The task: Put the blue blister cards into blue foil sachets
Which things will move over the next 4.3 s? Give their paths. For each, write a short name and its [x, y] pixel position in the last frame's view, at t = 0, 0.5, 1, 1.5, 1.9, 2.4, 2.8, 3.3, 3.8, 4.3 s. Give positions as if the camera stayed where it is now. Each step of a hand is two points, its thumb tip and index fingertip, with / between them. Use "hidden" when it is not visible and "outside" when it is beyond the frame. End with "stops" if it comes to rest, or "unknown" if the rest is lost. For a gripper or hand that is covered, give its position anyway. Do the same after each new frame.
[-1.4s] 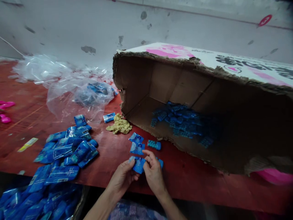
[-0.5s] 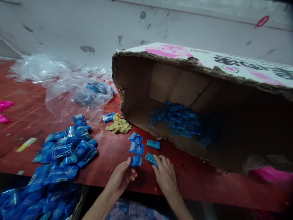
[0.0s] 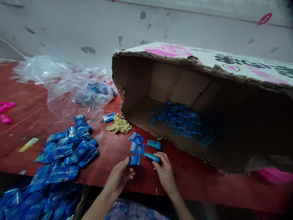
blue foil sachet: [134, 160] [134, 161] [133, 163] [132, 160] [138, 165] [118, 154] [104, 149] [98, 143] [85, 143] [85, 143]
blue blister card: [152, 158] [149, 163] [146, 165] [139, 168] [142, 170] hidden hidden hidden hidden hidden
left hand: [131, 158]/[131, 163] [132, 158]/[133, 163] [131, 158]/[132, 162] [135, 160]/[136, 160] [138, 165]/[142, 164] [116, 155]/[122, 155] [102, 152]/[111, 147] [113, 140]/[113, 138] [133, 153]/[130, 149] [137, 154]/[137, 154]
right hand: [154, 161]/[153, 155] [154, 167]/[153, 163] [149, 173]/[147, 167] [143, 173]/[140, 164] [142, 175]/[144, 154] [140, 166]/[138, 154] [143, 148]/[141, 149] [143, 153]/[142, 156] [141, 156]/[140, 159] [140, 153]/[139, 156]

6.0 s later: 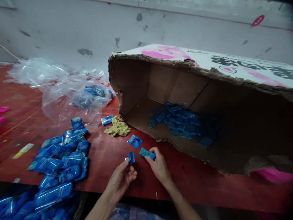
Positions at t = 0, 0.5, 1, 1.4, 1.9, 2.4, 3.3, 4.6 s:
blue foil sachet: [130, 158] [130, 159] [129, 159] [132, 158] [136, 165] [138, 167] [136, 165] [135, 167]
blue blister card: [147, 154] [145, 161] [144, 163] [144, 163] [141, 172] hidden hidden hidden
left hand: [131, 161]/[132, 163] [132, 159]/[132, 163] [130, 158]/[131, 163] [132, 159]/[134, 160] [134, 163]/[139, 162] [138, 167]/[143, 163] [133, 160]/[133, 156] [135, 164]/[140, 161]
right hand: [148, 157]/[149, 154] [146, 164]/[146, 158] [146, 167]/[144, 160] [142, 167]/[142, 158] [142, 178]/[143, 150] [143, 181]/[142, 153] [140, 172]/[141, 158] [135, 183]/[141, 153]

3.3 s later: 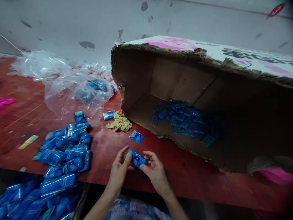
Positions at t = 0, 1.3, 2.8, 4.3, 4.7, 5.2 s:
blue foil sachet: [137, 159] [136, 162] [103, 151] [103, 142] stops
blue foil sachet: [136, 137] [136, 137] [136, 137] [136, 149] [142, 150] [132, 148]
left hand: [134, 155]/[134, 151] [136, 158]/[142, 156] [106, 153]/[111, 152] [137, 145]/[137, 149] [139, 144]/[141, 150] [131, 145]/[130, 149]
right hand: [141, 166]/[143, 153] [136, 176]/[142, 148] [138, 157]/[136, 147] [138, 146]/[138, 151] [142, 146]/[144, 152] [151, 121]/[154, 117]

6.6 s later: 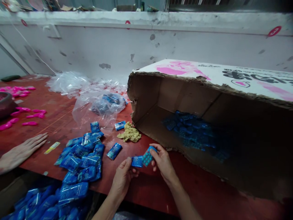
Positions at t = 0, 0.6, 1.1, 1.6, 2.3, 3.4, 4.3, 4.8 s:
blue foil sachet: [136, 162] [135, 165] [137, 167] [139, 169] [143, 175] [143, 173] [111, 139] [111, 139]
blue blister card: [149, 156] [148, 166] [149, 170] [145, 177] hidden hidden hidden hidden
left hand: [132, 158]/[133, 164] [131, 161]/[132, 163] [133, 164]/[133, 166] [138, 165]/[139, 164] [142, 171]/[147, 167] [142, 172]/[145, 174] [92, 132]/[90, 129] [97, 129]/[96, 124]
right hand: [150, 149]/[149, 146] [152, 163]/[155, 156] [152, 170]/[155, 167] [144, 180]/[146, 176] [148, 191]/[146, 162] [147, 178]/[145, 166] [109, 176]/[111, 151] [99, 165]/[103, 144]

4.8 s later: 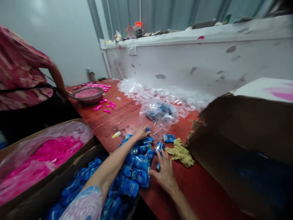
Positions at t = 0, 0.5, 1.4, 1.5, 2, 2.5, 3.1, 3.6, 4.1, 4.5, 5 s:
blue foil sachet: [158, 166] [147, 164] hidden hidden hidden hidden hidden hidden hidden hidden hidden
blue foil sachet: [159, 148] [159, 148] [145, 143] [136, 148] hidden hidden hidden hidden hidden hidden hidden
pile of filled blue sachets: [137, 160] [125, 167] [99, 198] [99, 198] [76, 190] [76, 200] [83, 202] [103, 165] [103, 165] hidden hidden
blue foil sachet: [147, 130] [144, 146] [131, 150] [121, 156] hidden hidden hidden hidden hidden hidden hidden
left hand: [149, 133]/[148, 127] [138, 143]/[139, 141] [120, 144]/[122, 138] [117, 151]/[119, 144] [95, 201]/[101, 191] [126, 192]/[130, 179] [89, 209]/[99, 193] unknown
right hand: [148, 171]/[155, 152] [128, 188]/[134, 163] [135, 154]/[137, 146] [126, 160]/[127, 151] [104, 189]/[95, 183] [115, 180]/[111, 177] outside/[101, 207] outside [163, 142]/[167, 135] [160, 141]/[162, 136] [164, 142]/[166, 138]

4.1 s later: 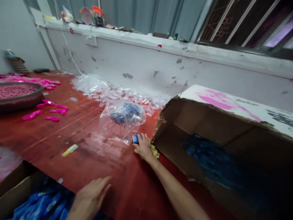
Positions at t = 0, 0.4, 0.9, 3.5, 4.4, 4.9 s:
small stack of blue foil sachets: [136, 139] [133, 143] [136, 143] [169, 190] [171, 189] hidden
heap of blue blister cards: [214, 162] [214, 162] [214, 162] [214, 162] [217, 160] [207, 158]
right hand: [135, 146]/[138, 137] [132, 145]/[134, 139] [136, 144]/[138, 140] [174, 186]/[171, 183] [211, 165]/[209, 157] [227, 177]/[223, 170]

